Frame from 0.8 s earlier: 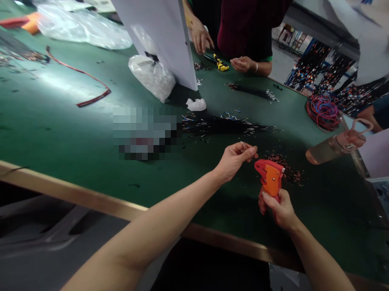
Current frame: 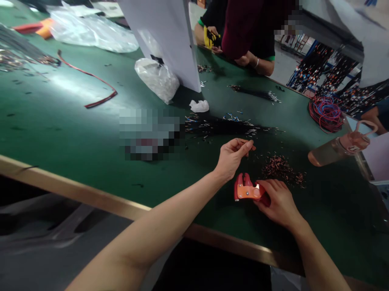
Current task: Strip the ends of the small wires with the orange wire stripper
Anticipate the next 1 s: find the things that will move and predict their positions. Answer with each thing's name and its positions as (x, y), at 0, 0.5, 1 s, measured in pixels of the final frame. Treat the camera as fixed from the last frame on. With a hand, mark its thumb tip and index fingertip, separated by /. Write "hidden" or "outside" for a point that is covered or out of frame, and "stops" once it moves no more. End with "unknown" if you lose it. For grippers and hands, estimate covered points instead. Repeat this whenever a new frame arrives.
small black wire: (247, 143) (263, 169) (263, 169)
left hand: (256, 142)/(251, 146) (273, 171)/(270, 173) (272, 170)/(268, 175)
right hand: (256, 198)/(255, 183) (272, 183)/(268, 180) (279, 180)/(276, 185)

